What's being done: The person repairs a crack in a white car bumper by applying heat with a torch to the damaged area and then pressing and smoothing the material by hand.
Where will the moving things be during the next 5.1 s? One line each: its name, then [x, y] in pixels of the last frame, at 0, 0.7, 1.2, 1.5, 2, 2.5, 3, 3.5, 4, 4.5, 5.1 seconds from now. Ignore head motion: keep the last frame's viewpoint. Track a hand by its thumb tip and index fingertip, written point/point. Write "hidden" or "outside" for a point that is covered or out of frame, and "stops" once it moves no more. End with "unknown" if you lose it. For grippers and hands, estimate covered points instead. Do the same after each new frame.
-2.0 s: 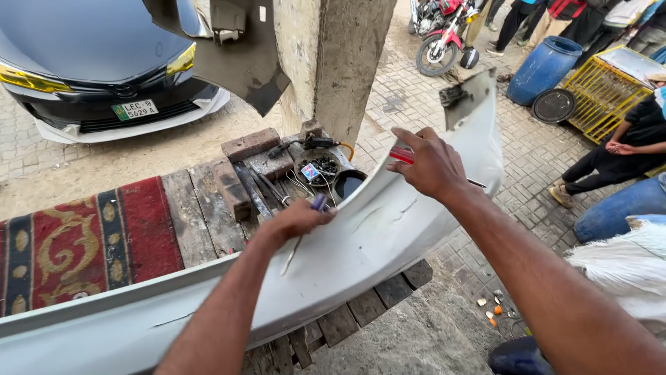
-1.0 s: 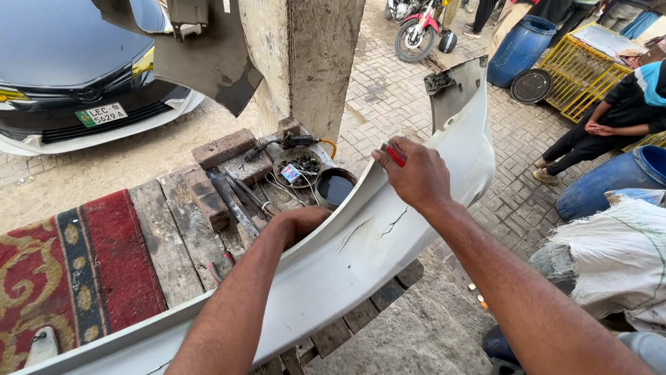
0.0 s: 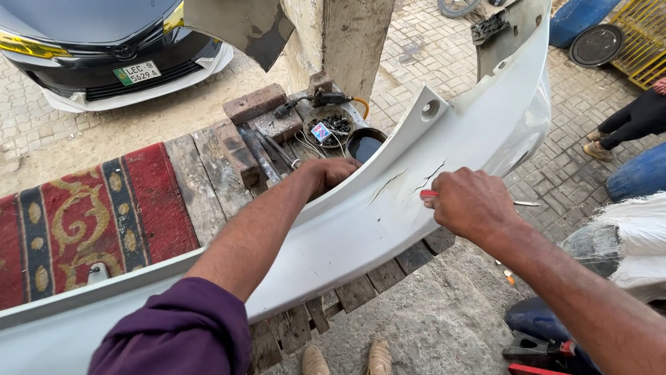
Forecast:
white car bumper: [333, 237] [337, 238] [339, 237] [335, 237] [339, 237] [330, 236] [302, 250] [318, 265] [316, 248] [321, 241] [324, 242]
red-handled screwdriver: [466, 198] [451, 194] [470, 188] [462, 183] [468, 188] [445, 118] [439, 107] [446, 142] [436, 128] [439, 148] [439, 187]
left hand: [367, 192]/[376, 186] [361, 188]/[367, 193] [359, 186]/[371, 188] [353, 186]/[364, 186] [361, 134]/[357, 166] [357, 212]/[353, 205] [326, 221]/[327, 210] [327, 227]/[328, 216] [357, 156]/[358, 170] [359, 181]/[356, 196] [346, 193]/[357, 195]
right hand: [429, 201]/[442, 206] [418, 198]/[426, 196] [437, 179]/[434, 168] [428, 172]/[427, 162] [440, 187]/[441, 168] [407, 130]/[425, 85] [391, 121]/[414, 94] [400, 151]/[421, 128] [387, 136]/[410, 111] [395, 139]/[423, 102] [419, 185]/[424, 176]

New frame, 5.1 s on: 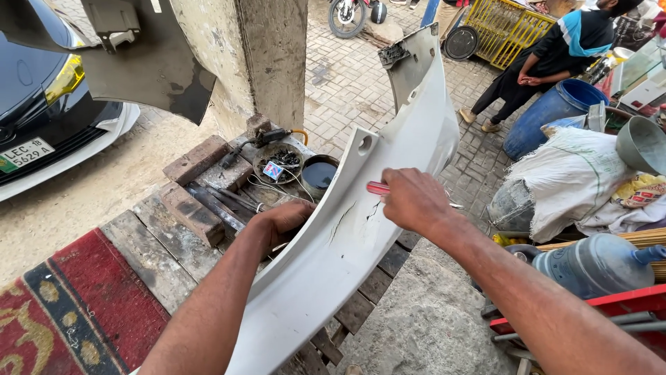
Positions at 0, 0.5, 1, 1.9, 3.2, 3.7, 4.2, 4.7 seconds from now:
white car bumper: [317, 276] [314, 276] [306, 273] [303, 268] stops
red-handled screwdriver: [404, 194] [410, 200] [396, 195] [399, 203] [405, 182] [403, 179] [397, 181] [399, 174]
left hand: [324, 223]/[334, 222] [318, 230]/[327, 230] [312, 224]/[318, 226] [317, 211]/[324, 214] [311, 219]/[315, 222] [314, 225]/[317, 229] [328, 197]/[329, 204] [327, 188]/[328, 195]
right hand: [387, 198]/[387, 188] [394, 200]/[402, 208] [379, 200]/[383, 203] [383, 211]/[390, 213] [393, 188]/[394, 196] [388, 181]/[394, 190] [383, 181]/[384, 194] [380, 177]/[386, 181]

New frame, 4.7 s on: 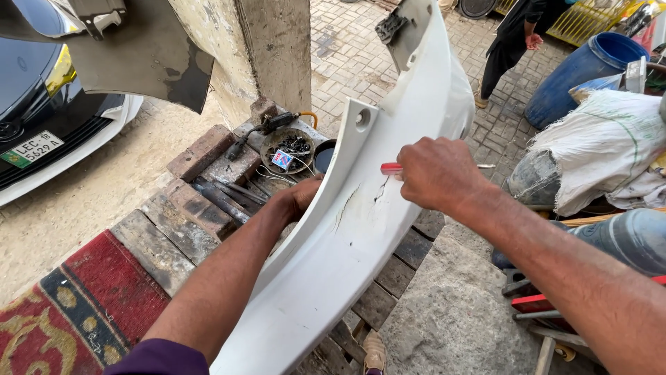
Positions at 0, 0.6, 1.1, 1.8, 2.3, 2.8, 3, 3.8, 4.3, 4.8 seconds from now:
white car bumper: [325, 266] [322, 269] [322, 268] [323, 267] [322, 271] [321, 267] [328, 268] [327, 271] [332, 277] [327, 274]
red-handled screwdriver: [427, 168] [415, 171] [420, 168] [421, 168] [421, 173] [412, 196] [420, 213] [412, 232] [397, 204] [384, 185]
left hand: [342, 180]/[343, 186] [339, 189]/[343, 196] [341, 181]/[339, 183] [348, 183]/[346, 186] [349, 191]/[350, 196] [323, 212]/[327, 219] [322, 214]/[329, 218] [320, 219]/[327, 221] [328, 230]/[336, 231] [333, 230]/[341, 233]
right hand: [404, 172]/[412, 175] [401, 177]/[402, 181] [401, 173]/[399, 181] [401, 179]/[406, 183] [405, 176]/[403, 187] [402, 209]/[408, 208] [403, 225]/[408, 222] [395, 238]/[396, 241] [381, 211]/[381, 215] [370, 199]/[372, 201]

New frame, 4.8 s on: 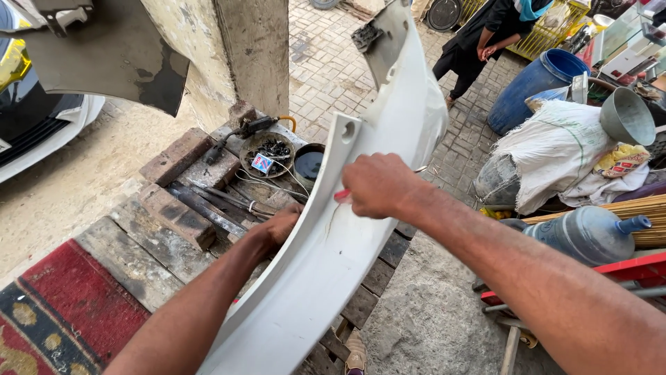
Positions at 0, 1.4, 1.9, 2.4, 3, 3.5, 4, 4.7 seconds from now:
white car bumper: [315, 273] [307, 270] [296, 278] [291, 286] [286, 296] [291, 286] [282, 288] [282, 291]
red-handled screwdriver: [373, 184] [369, 190] [369, 189] [354, 201] [347, 197] [350, 200] [342, 200] [331, 211]
left hand: [320, 229]/[328, 232] [305, 188]/[309, 215] [317, 216]/[292, 242] [317, 213]/[281, 232] [313, 214]/[278, 234] [313, 216]/[277, 235] [265, 248]/[221, 265] [262, 245]/[217, 258]
right hand: [360, 197]/[361, 200] [354, 198]/[353, 196] [351, 195]/[351, 188] [339, 209]/[335, 192] [335, 207]/[321, 195] [337, 208]/[323, 196] [332, 206]/[319, 196] [328, 221]/[311, 211]

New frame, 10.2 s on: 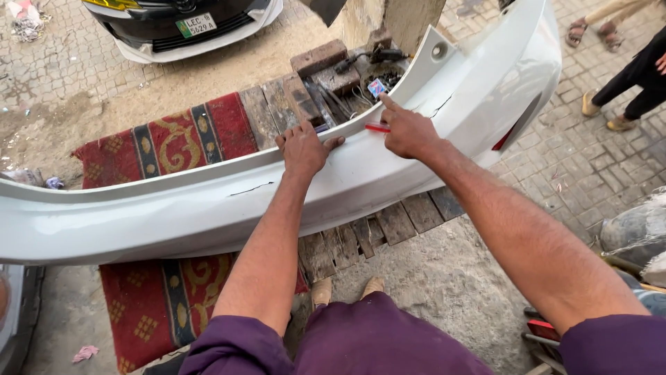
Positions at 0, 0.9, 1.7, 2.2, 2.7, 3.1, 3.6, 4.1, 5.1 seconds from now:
white car bumper: [338, 169] [339, 173] [343, 173] [343, 173] [343, 174] [342, 174] [353, 176] [349, 176] [359, 173]
red-handled screwdriver: [398, 132] [398, 132] [399, 134] [400, 135] [400, 135] [405, 132] [429, 126] [438, 88] [426, 102]
left hand: [341, 137]/[309, 132] [341, 136]/[310, 134] [341, 136]/[310, 132] [339, 139]/[308, 130] [338, 139]/[309, 133] [339, 139]/[310, 134] [359, 153]/[321, 137] [358, 166]/[328, 142] [354, 137]/[349, 144]
right hand: [388, 136]/[385, 126] [388, 137]/[384, 127] [389, 139]/[385, 128] [390, 140]/[385, 126] [391, 141]/[385, 127] [395, 139]/[388, 127] [420, 138]/[413, 124] [426, 96]/[427, 82] [419, 107]/[405, 94]

